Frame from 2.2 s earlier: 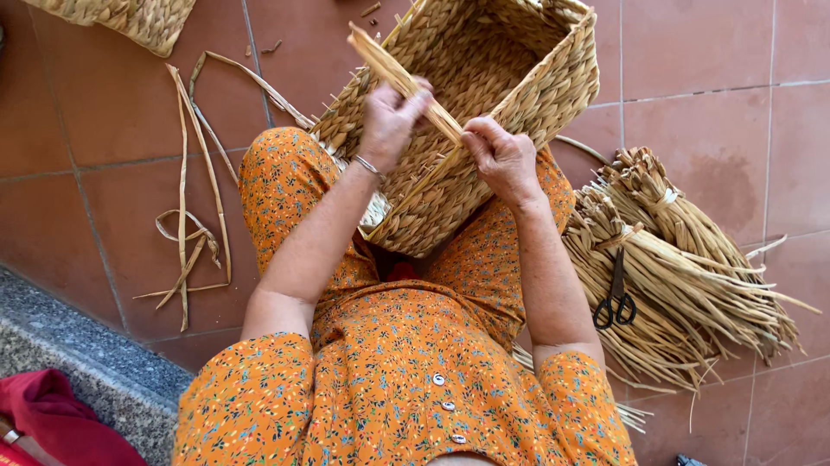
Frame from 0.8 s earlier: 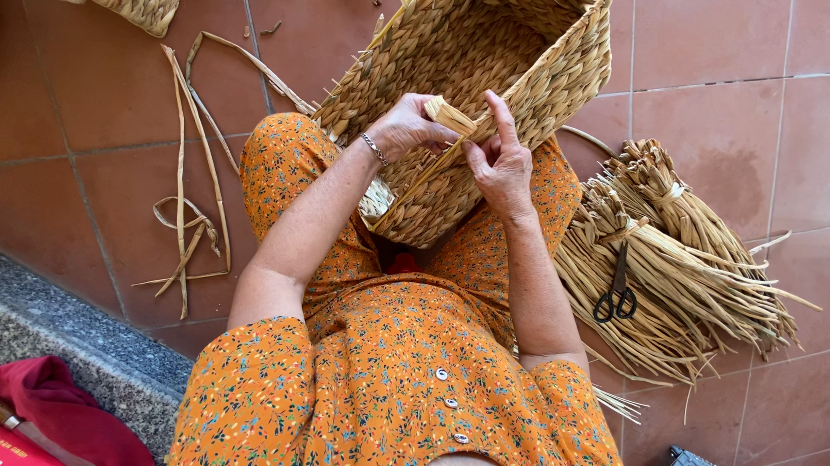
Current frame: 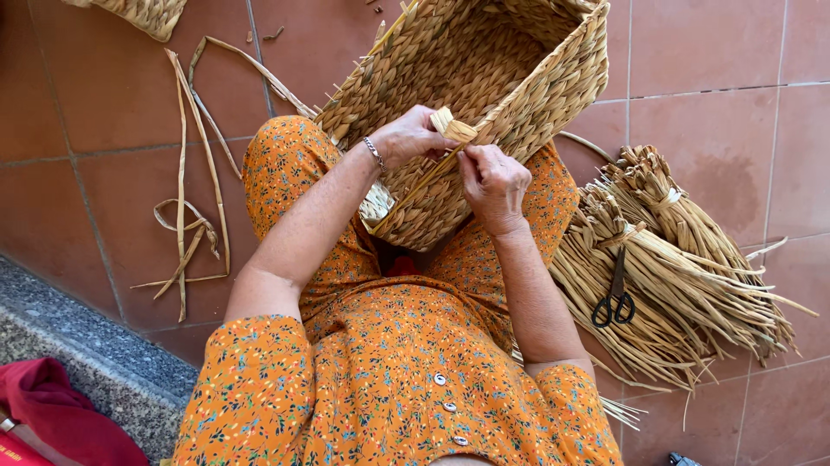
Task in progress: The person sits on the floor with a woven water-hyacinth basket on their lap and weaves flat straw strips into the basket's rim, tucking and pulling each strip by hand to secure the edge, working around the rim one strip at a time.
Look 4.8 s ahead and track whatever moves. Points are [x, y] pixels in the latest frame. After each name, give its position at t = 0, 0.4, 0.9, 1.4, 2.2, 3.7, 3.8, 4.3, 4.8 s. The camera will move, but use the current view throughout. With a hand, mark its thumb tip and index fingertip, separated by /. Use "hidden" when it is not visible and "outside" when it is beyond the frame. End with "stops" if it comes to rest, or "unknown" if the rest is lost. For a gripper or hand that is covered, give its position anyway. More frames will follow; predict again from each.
short flat straw strip: [450, 124] [466, 142] [469, 181] [467, 185] [410, 120] [441, 135] stops
left hand: [464, 142]/[469, 137] [458, 158]/[454, 141] [452, 154]/[453, 141] [453, 160]/[448, 151] [431, 127]/[432, 118] [451, 151]/[450, 136] [452, 154]/[451, 139] [449, 150]/[453, 143] [451, 153]/[454, 148]
right hand: [461, 152]/[469, 153] [501, 180]/[500, 180] [478, 212]/[478, 200] [462, 204]/[472, 222] [465, 139]/[469, 123] [460, 162]/[474, 112] [459, 163]/[483, 109] [457, 159]/[465, 152] [449, 165]/[458, 154]

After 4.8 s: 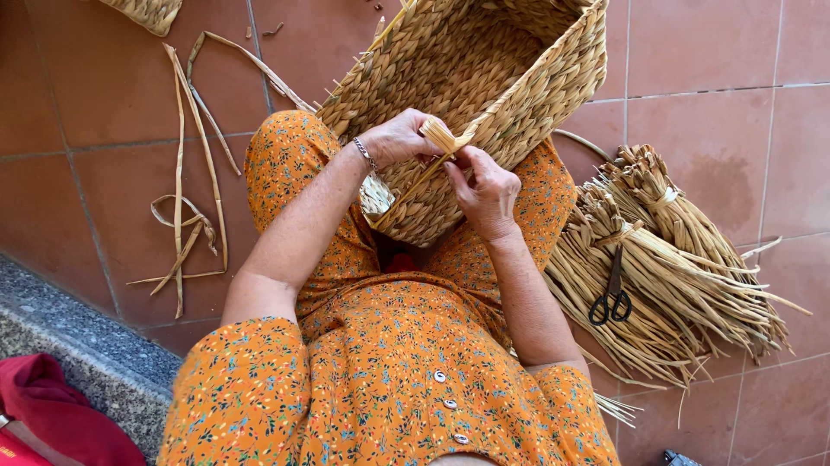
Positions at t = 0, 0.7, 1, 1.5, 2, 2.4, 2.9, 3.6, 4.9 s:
short flat straw strip: [440, 135] [458, 177] [460, 187] [463, 196] [454, 188] [455, 184] [420, 136] [438, 150] [437, 150]
left hand: [451, 150]/[453, 145] [449, 158]/[451, 146] [450, 171]/[452, 140] [458, 159]/[455, 138] [451, 159]/[448, 154] [447, 167]/[446, 139] [432, 132]/[433, 131] [411, 153]/[426, 137] [436, 164]/[437, 148]
right hand: [448, 161]/[458, 150] [473, 201]/[478, 203] [474, 214]/[478, 214] [463, 205]/[467, 194] [450, 201]/[459, 216] [450, 202]/[459, 218] [459, 154]/[464, 128] [450, 163]/[456, 130] [444, 178]/[459, 131]

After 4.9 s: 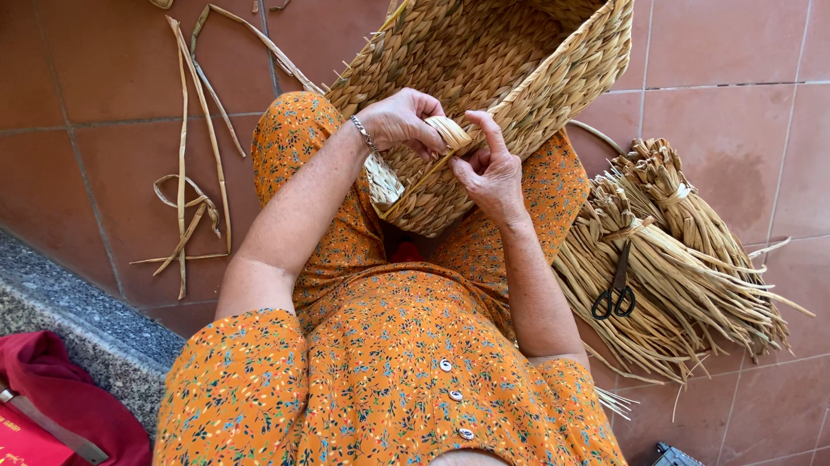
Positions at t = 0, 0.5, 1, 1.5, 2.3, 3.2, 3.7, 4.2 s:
short flat straw strip: [447, 131] [450, 130] [451, 134] [456, 172] [454, 175] [427, 126] [441, 141] [439, 140]
left hand: [446, 146]/[447, 129] [451, 149]/[459, 135] [447, 151]/[458, 135] [443, 159]/[460, 129] [447, 158]/[448, 146] [431, 126]/[426, 106] [429, 141]/[433, 136] [434, 138]/[435, 129]
right hand: [454, 161]/[472, 111] [457, 162]/[498, 117] [456, 162]/[465, 165] [468, 199]/[475, 192] [449, 191]/[460, 208] [448, 144]/[458, 138] [449, 164]/[454, 123] [448, 168]/[457, 123]

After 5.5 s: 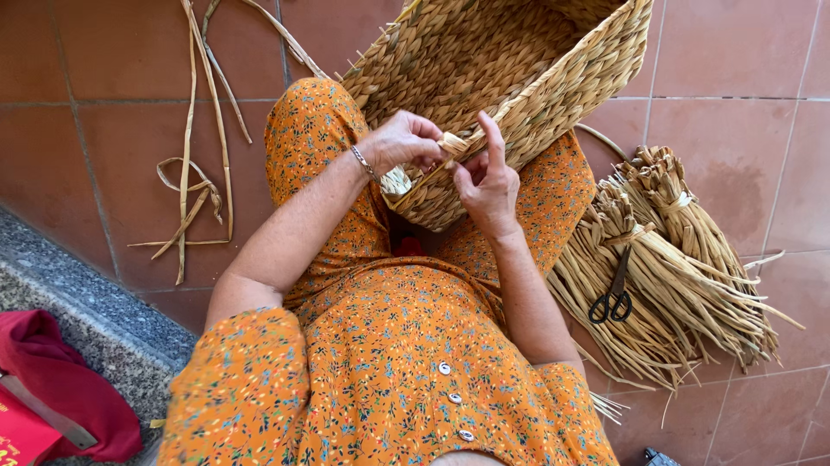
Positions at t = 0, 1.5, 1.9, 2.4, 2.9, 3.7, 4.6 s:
short flat straw strip: [451, 144] [459, 175] [450, 169] [434, 137] [448, 139] [450, 157] [447, 179]
left hand: [444, 154]/[445, 150] [440, 169]/[448, 148] [444, 172]/[451, 149] [440, 137]/[438, 125] [437, 146]/[444, 135] [451, 162]/[452, 157] [448, 157]/[444, 158]
right hand: [458, 167]/[484, 122] [465, 192]/[470, 194] [448, 180]/[455, 184] [452, 150]/[458, 133] [449, 167]/[457, 131] [451, 174]/[460, 141] [453, 187]/[460, 187]

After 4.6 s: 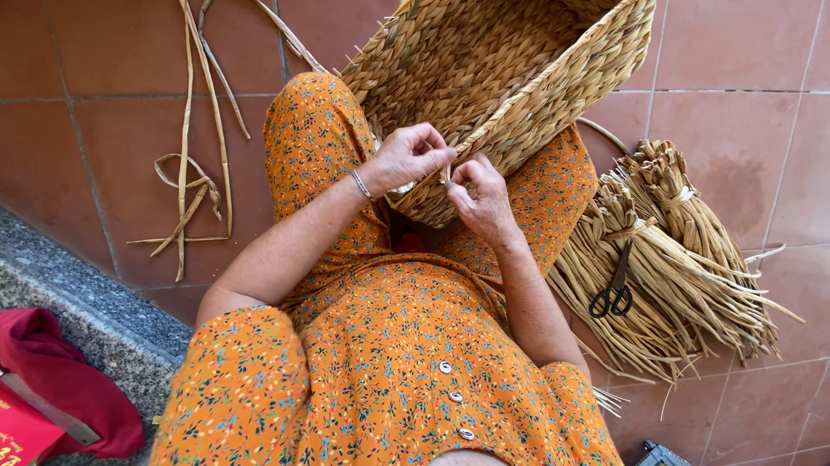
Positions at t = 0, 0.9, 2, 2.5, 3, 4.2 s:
rectangular woven water-hyacinth basket: [495, 88] [487, 62] [498, 59] [497, 77] [468, 74] [471, 0]
short flat straw strip: [446, 175] [454, 158] hidden hidden hidden hidden
long flat straw strip: [597, 357] [597, 357] [597, 357] [597, 357] [597, 357] [614, 359]
left hand: [447, 153]/[443, 154] [450, 141]/[438, 144] [435, 135]/[438, 125] [436, 147]/[427, 146] [423, 125]/[415, 125] [369, 21]/[364, 22]
right hand: [452, 183]/[459, 183] [448, 169]/[453, 175] [457, 171]/[462, 176] [443, 166]/[456, 166] [422, 198]/[433, 188] [528, 278]/[535, 269]

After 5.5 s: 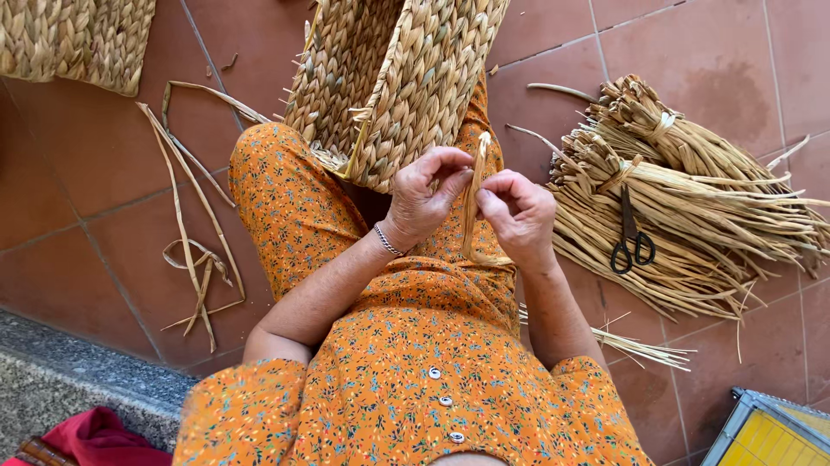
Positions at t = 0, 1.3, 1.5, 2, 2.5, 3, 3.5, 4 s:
long flat straw strip: [471, 214] [465, 228] [461, 233] [462, 233] [460, 188] [389, 185] [370, 222] [371, 210]
left hand: [467, 174]/[463, 163] [469, 201]/[468, 189] [465, 198]/[469, 194] [462, 194]/[458, 188] [419, 146]/[418, 150] [141, 166]/[151, 166] [244, 201]/[215, 181] [405, 209]/[399, 209]
right hand: [481, 189]/[483, 192] [488, 197]/[487, 197] [486, 198]/[486, 199] [475, 194]/[478, 192] [504, 191]/[497, 187] [671, 204]/[660, 198] [565, 211]/[577, 201] [529, 208]/[533, 211]

